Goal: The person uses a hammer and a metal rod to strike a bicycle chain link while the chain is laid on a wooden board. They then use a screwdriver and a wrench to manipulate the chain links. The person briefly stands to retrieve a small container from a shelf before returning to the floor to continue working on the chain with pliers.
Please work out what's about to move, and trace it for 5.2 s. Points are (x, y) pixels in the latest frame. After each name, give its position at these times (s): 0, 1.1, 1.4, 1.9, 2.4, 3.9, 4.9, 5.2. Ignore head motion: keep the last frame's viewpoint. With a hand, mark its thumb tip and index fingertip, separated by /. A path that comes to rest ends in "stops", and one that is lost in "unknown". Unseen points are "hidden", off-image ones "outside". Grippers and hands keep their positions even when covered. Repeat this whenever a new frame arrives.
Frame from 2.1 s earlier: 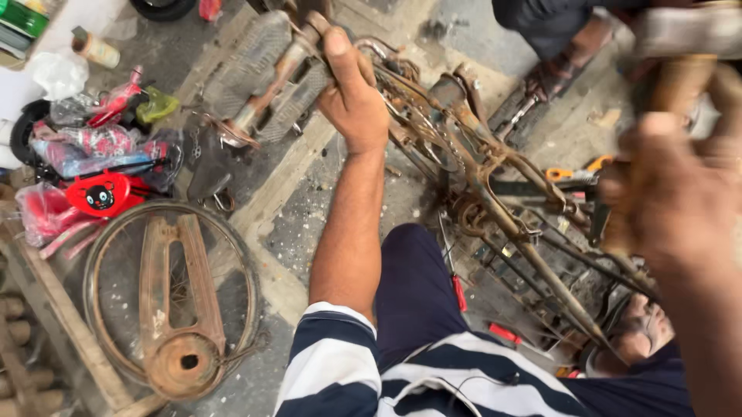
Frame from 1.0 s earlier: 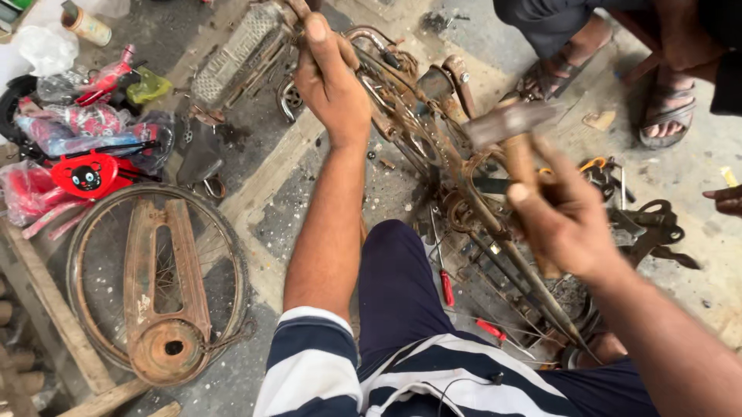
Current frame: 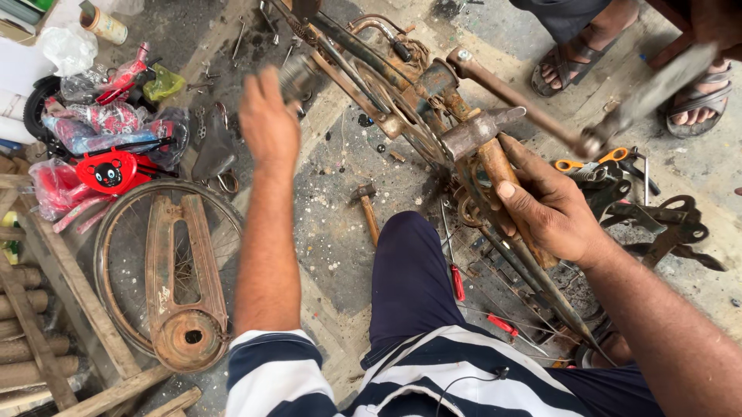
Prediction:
cross-peen hammer with light wooden handle: (499, 174) (498, 174) (497, 172) (498, 171) (497, 168) (602, 137) (496, 167) (494, 165)
grey bicycle pedal on crank arm: (296, 79) (292, 130) (252, 47) (393, 221) (363, 193) (254, 86) (232, 46) (279, 80)
left hand: (297, 104)/(272, 70) (307, 169)/(271, 114) (245, 83)/(231, 51) (394, 215)/(394, 200) (358, 227)/(343, 184) (209, 107)/(203, 76) (246, 63)/(208, 36) (282, 97)/(265, 86)
right hand: (504, 190)/(497, 141) (503, 190)/(498, 142) (500, 189)/(498, 141) (500, 189)/(498, 138) (501, 187)/(498, 139) (587, 158)/(607, 105) (499, 184)/(489, 134) (497, 183)/(489, 136)

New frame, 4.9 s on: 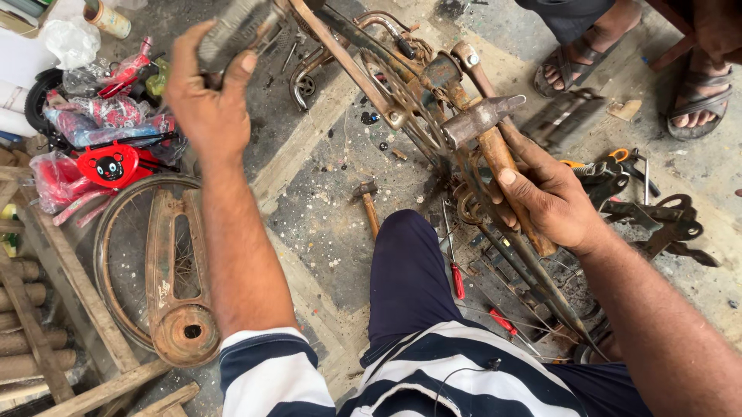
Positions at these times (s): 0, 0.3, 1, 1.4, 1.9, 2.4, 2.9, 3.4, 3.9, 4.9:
cross-peen hammer with light wooden handle: (501, 160) (499, 159) (499, 158) (497, 159) (495, 157) (499, 158) (497, 158) (494, 158) (518, 165) hidden
rusty bicycle frame: (464, 160) (464, 160) (465, 158) (465, 159) (463, 157) (466, 160) (463, 158) (461, 157) (461, 155) (472, 131)
grey bicycle pedal on crank arm: (241, 35) (285, 72) (442, 252) (247, 58) (397, 226) (243, 39) (393, 223) (326, 143) (275, 93) (275, 62)
left hand: (255, 51)/(218, 24) (288, 89)/(270, 78) (435, 269)/(422, 261) (258, 104)/(233, 95) (397, 226)/(394, 214) (247, 78)/(223, 60) (394, 223)/(389, 213) (320, 179)/(302, 169) (386, 64)/(360, 48) (355, 11)/(364, 16)
right hand: (504, 177)/(494, 128) (502, 176)/(494, 130) (504, 176)/(497, 129) (502, 176)/(494, 128) (501, 176)/(492, 130) (501, 178)/(497, 129) (500, 175)/(492, 128) (499, 176)/(493, 129) (514, 182)/(524, 130) (591, 151)/(635, 103)

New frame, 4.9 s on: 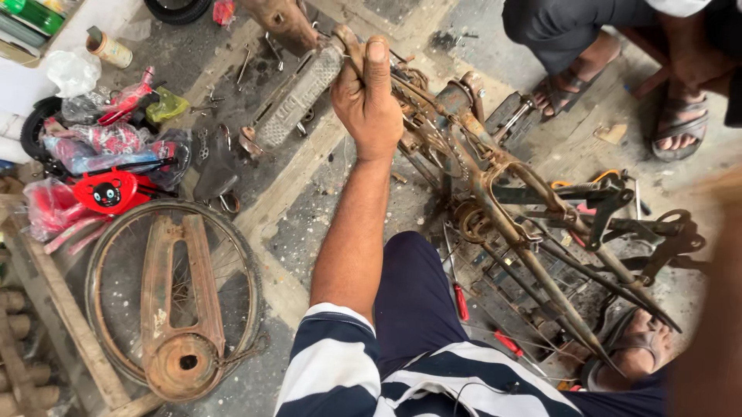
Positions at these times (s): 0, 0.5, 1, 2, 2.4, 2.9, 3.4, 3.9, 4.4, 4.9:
cross-peen hammer with light wooden handle: hidden hidden (558, 166) (499, 183) (499, 183) (499, 183) (499, 183) (500, 184) (498, 182) (527, 203)
rusty bicycle frame: (481, 162) (477, 176) (469, 182) (475, 188) (478, 190) (477, 189) (478, 189) (477, 191) (475, 190) (470, 191)
grey bicycle pedal on crank arm: (296, 98) (289, 104) (278, 94) (268, 81) (344, 161) (449, 278) (263, 74) (429, 250) (254, 78) (264, 70)
left hand: (372, 54)/(379, 58) (368, 59)/(378, 84) (369, 60)/(374, 72) (257, 107)/(250, 74) (337, 179)/(336, 154) (439, 303)/(436, 269) (253, 108)/(242, 91) (413, 274)/(407, 259) (251, 116)/(235, 89) (268, 96)/(232, 77)
right hand: (593, 181)/(629, 137) (584, 160)/(619, 123) (553, 187)/(559, 137) (503, 203)/(495, 159) (503, 202)/(496, 160) (504, 200)/(499, 158) (501, 203)/(495, 159) (503, 202)/(498, 158) (501, 202)/(497, 158) (520, 225)/(517, 188)

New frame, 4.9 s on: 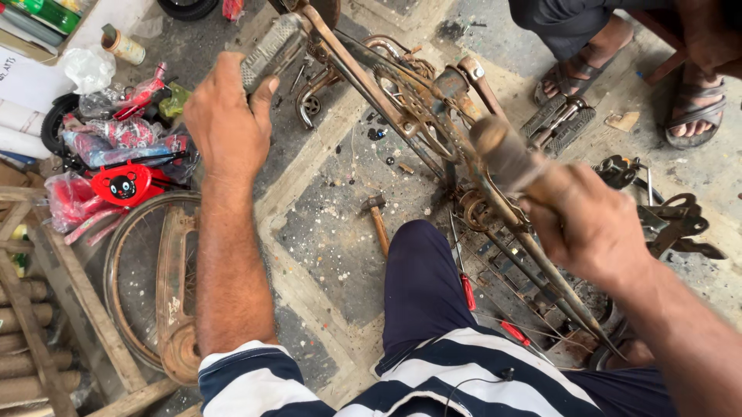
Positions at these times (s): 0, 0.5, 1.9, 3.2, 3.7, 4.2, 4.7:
cross-peen hammer with light wooden handle: (536, 180) (444, 270) (504, 160) (503, 163) (503, 164) (552, 199) (504, 360)
grey bicycle pedal on crank arm: (274, 52) (276, 57) (269, 55) (449, 248) (294, 83) (419, 181) (380, 183)
left hand: (278, 78)/(243, 59) (277, 79)/(243, 62) (270, 82)/(243, 58) (436, 279)/(427, 256) (286, 111)/(278, 98) (428, 192)/(408, 158) (426, 160)/(418, 162)
right hand: (529, 201)/(526, 164) (471, 243)/(417, 248) (515, 168)/(500, 129) (516, 170)/(502, 132) (514, 172)/(501, 132) (525, 247)/(539, 203) (506, 365)/(509, 365)

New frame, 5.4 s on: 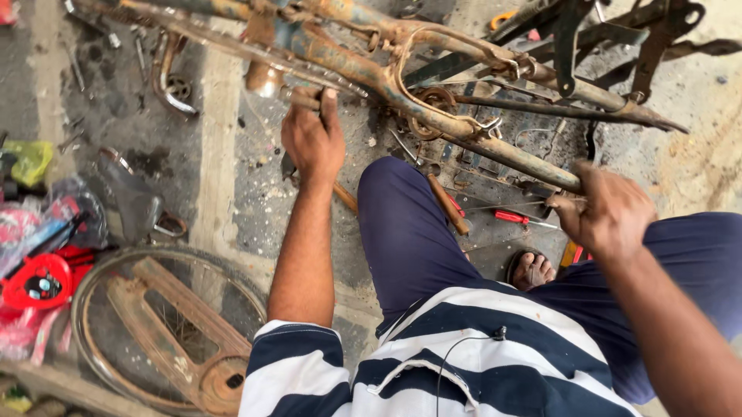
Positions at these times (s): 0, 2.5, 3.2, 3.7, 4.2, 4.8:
rusty bicycle frame: (388, 75) (363, 97) stops
rusty chain guard: (180, 342) (179, 213) (253, 176) (250, 185) (127, 165) (153, 180)
rusty bicycle chain: hidden (169, 305) (192, 182) (174, 205) (51, 227) (14, 319)
left hand: (330, 92)/(323, 99) (258, 240)/(249, 206) (283, 188)/(262, 196) (241, 191)/(254, 184) (174, 194)/(163, 181) (210, 196)/(193, 178)
right hand: (544, 189)/(572, 164) (493, 243)/(512, 218) (376, 223)/(365, 189) (338, 178)/(355, 174) (238, 212)/(223, 189) (104, 203)/(84, 207)

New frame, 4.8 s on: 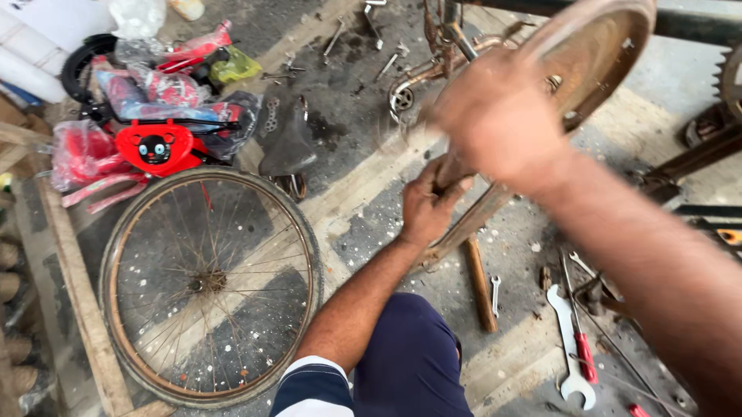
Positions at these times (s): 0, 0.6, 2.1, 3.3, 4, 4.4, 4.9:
dark-headed hammer with brown handle: (479, 281) (479, 281) (479, 281) (553, 258) (556, 265) stops
rusty chain guard: (533, 127) (458, 131) (399, 229) stops
rusty bicycle chain: (412, 133) hidden (499, 275) (477, 293) (476, 286) (478, 304) (484, 297)
left hand: (465, 182)/(454, 159) (425, 170)/(417, 157) (295, 183)/(309, 178) (458, 314)/(454, 307) (468, 303)/(468, 295) (470, 314)/(468, 308) (471, 309)/(470, 304)
right hand: (447, 116)/(428, 106) (519, 109)/(537, 88) (434, 326)/(433, 289) (533, 294)/(532, 295) (491, 300)/(490, 286) (496, 312)/(497, 308) (542, 288)/(538, 290)

